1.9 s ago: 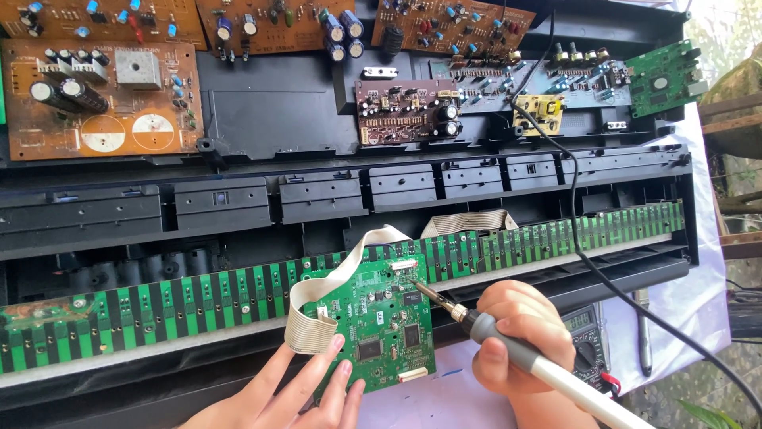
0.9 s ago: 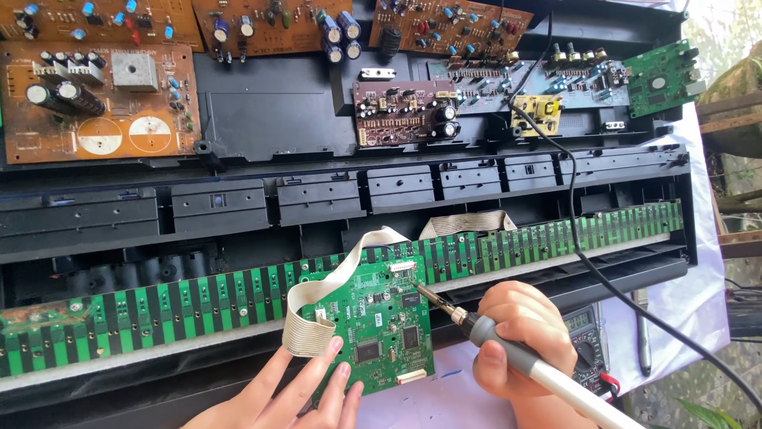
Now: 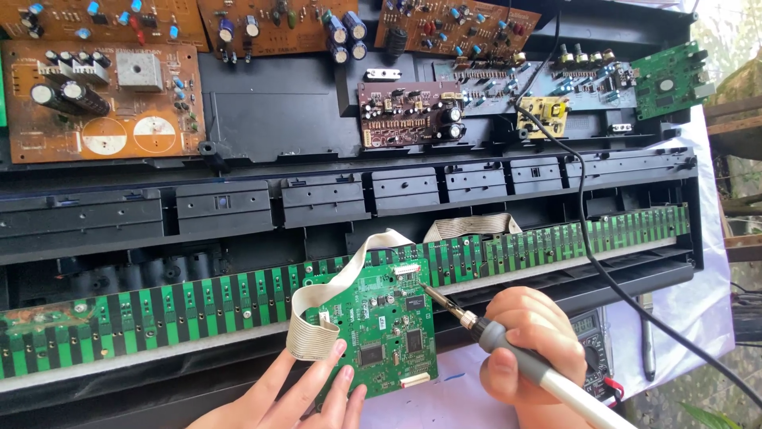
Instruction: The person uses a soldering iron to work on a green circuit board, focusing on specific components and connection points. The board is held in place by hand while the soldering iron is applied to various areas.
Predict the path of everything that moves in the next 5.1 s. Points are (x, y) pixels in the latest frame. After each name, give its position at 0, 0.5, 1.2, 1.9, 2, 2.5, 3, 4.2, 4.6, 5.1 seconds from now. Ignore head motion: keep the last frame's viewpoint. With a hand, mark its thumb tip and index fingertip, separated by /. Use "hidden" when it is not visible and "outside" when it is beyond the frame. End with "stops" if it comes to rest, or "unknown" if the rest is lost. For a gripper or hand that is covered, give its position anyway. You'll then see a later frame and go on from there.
soldering iron with grey and white handle: (538, 369) (550, 360) (538, 373) (552, 372) (552, 372) (530, 385) (539, 390) (557, 365) (544, 383) (541, 392)
right hand: (503, 350)/(518, 339) (511, 342)/(521, 328) (498, 355)/(510, 343) (513, 347)/(525, 338) (513, 347)/(524, 339) (486, 367)/(505, 365) (498, 374)/(511, 373) (513, 349)/(516, 344) (503, 376)/(503, 363) (495, 381)/(510, 378)

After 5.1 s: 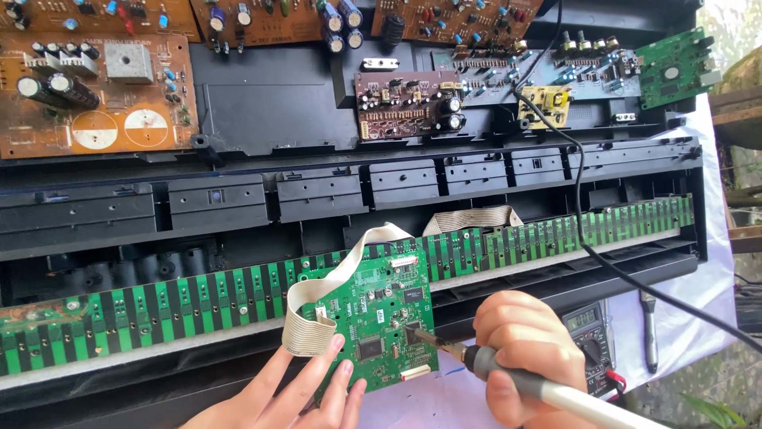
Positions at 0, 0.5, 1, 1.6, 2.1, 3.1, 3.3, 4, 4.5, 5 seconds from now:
soldering iron with grey and white handle: (541, 386) (539, 390) (546, 383) (548, 364) (549, 358) (547, 357) (541, 362) (550, 373) (536, 401) (536, 392)
right hand: (493, 376)/(509, 372) (493, 385)/(497, 366) (504, 380)/(501, 362) (498, 366)/(497, 352) (501, 362)/(503, 349) (500, 362)/(502, 348) (494, 366)/(494, 353) (506, 374)/(501, 359) (491, 390)/(500, 370) (490, 384)/(495, 370)

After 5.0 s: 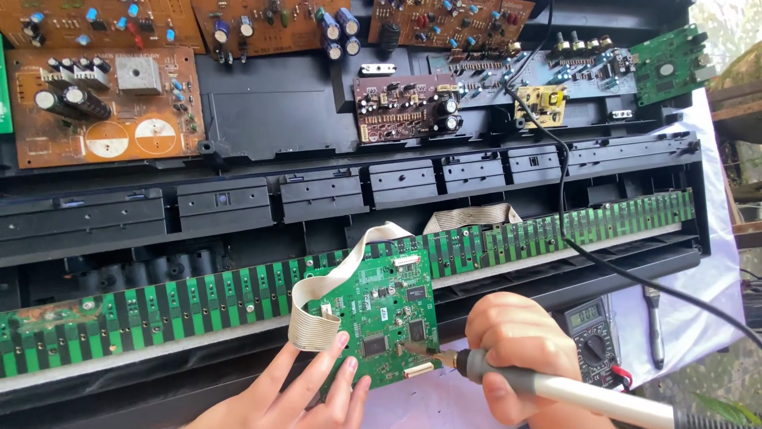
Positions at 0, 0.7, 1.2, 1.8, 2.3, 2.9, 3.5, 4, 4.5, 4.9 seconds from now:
soldering iron with grey and white handle: (535, 384) (528, 379) (514, 366) (505, 380) (542, 363) (497, 382) (495, 363) (473, 367) stops
right hand: (490, 377)/(495, 364) (483, 374)/(485, 352) (468, 359)/(473, 346) (461, 383)/(461, 361) (500, 363)/(499, 341) (449, 387)/(452, 362) (451, 368)/(454, 343) (429, 368)/(426, 340) stops

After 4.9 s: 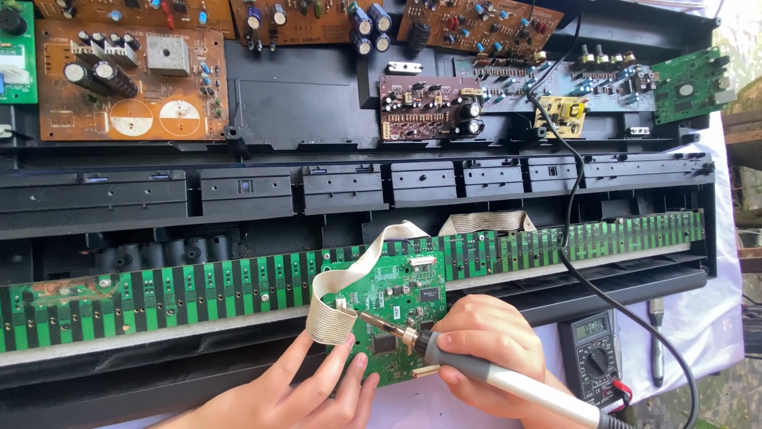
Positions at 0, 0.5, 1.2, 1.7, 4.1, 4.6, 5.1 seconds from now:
soldering iron with grey and white handle: (489, 373) (489, 373) (489, 377) (495, 372) (637, 406) (623, 408) (606, 418)
right hand: (444, 371)/(442, 342) (443, 371)/(443, 343) (442, 374)/(441, 345) (450, 371)/(446, 341) (600, 384)/(603, 366) (586, 390)/(585, 363) (569, 409)/(567, 373)

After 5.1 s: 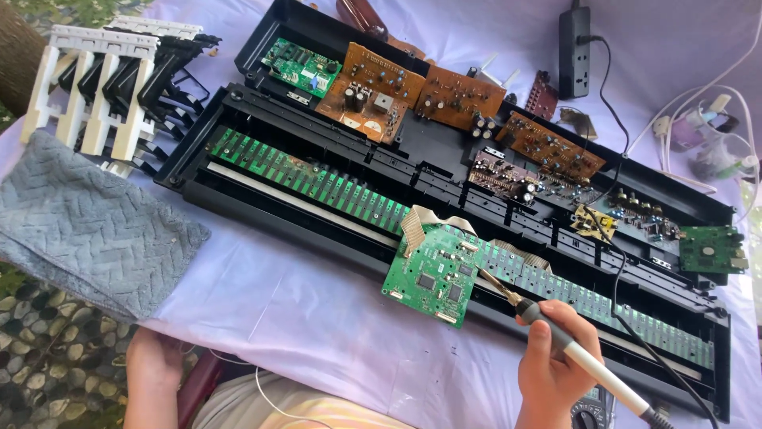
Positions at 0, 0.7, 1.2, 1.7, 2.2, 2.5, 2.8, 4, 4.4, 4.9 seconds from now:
soldering iron with grey and white handle: (567, 344) (561, 345) (555, 346) (552, 347) (545, 348) (544, 350) (541, 348) (534, 352) (531, 350) (527, 346)
black smartphone: hidden hidden hidden hidden hidden (165, 358) (163, 357) (152, 349) (147, 359) (133, 354)
left hand: (10, 407)/(38, 366) (148, 330)/(161, 313) (152, 299)/(181, 285) (127, 316)/(169, 301) (138, 347)/(157, 315) (130, 366)/(159, 339) (136, 359)/(157, 345) (127, 340)/(143, 321) (144, 339)/(118, 338) (137, 337)/(102, 340)
right hand: (543, 326)/(548, 313) (534, 322)/(541, 312) (529, 323)/(536, 314) (526, 325)/(533, 313) (518, 325)/(525, 316) (518, 327)/(525, 315) (514, 325)/(521, 315) (505, 329)/(511, 319) (501, 326)/(507, 316) (499, 323)/(507, 315)

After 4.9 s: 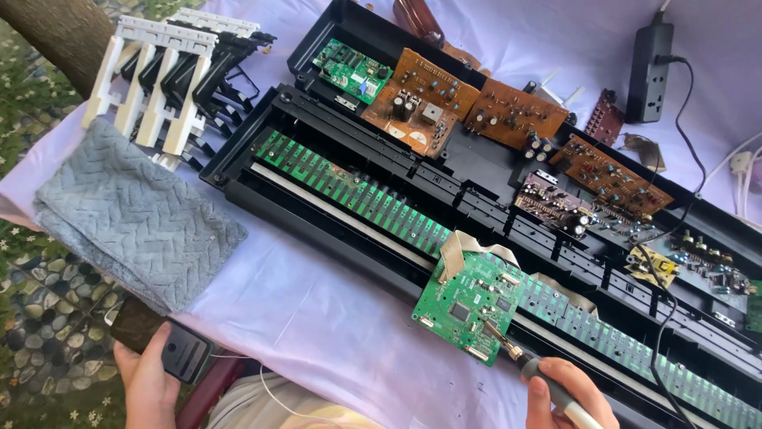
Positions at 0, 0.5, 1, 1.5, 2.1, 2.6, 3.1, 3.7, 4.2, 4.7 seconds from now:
black smartphone: (161, 340) (161, 333) (151, 329) (153, 331) (151, 329) (149, 326) (156, 327) (168, 331) (183, 337) (189, 338)
left hand: (167, 324)/(135, 323) (162, 327)/(134, 315) (159, 340)/(121, 312) (157, 341)/(120, 314) (146, 338)/(116, 320) (146, 338)/(103, 340) (137, 337)/(114, 326) (120, 335)/(144, 309) (131, 323)/(156, 299) (139, 317)/(158, 294)

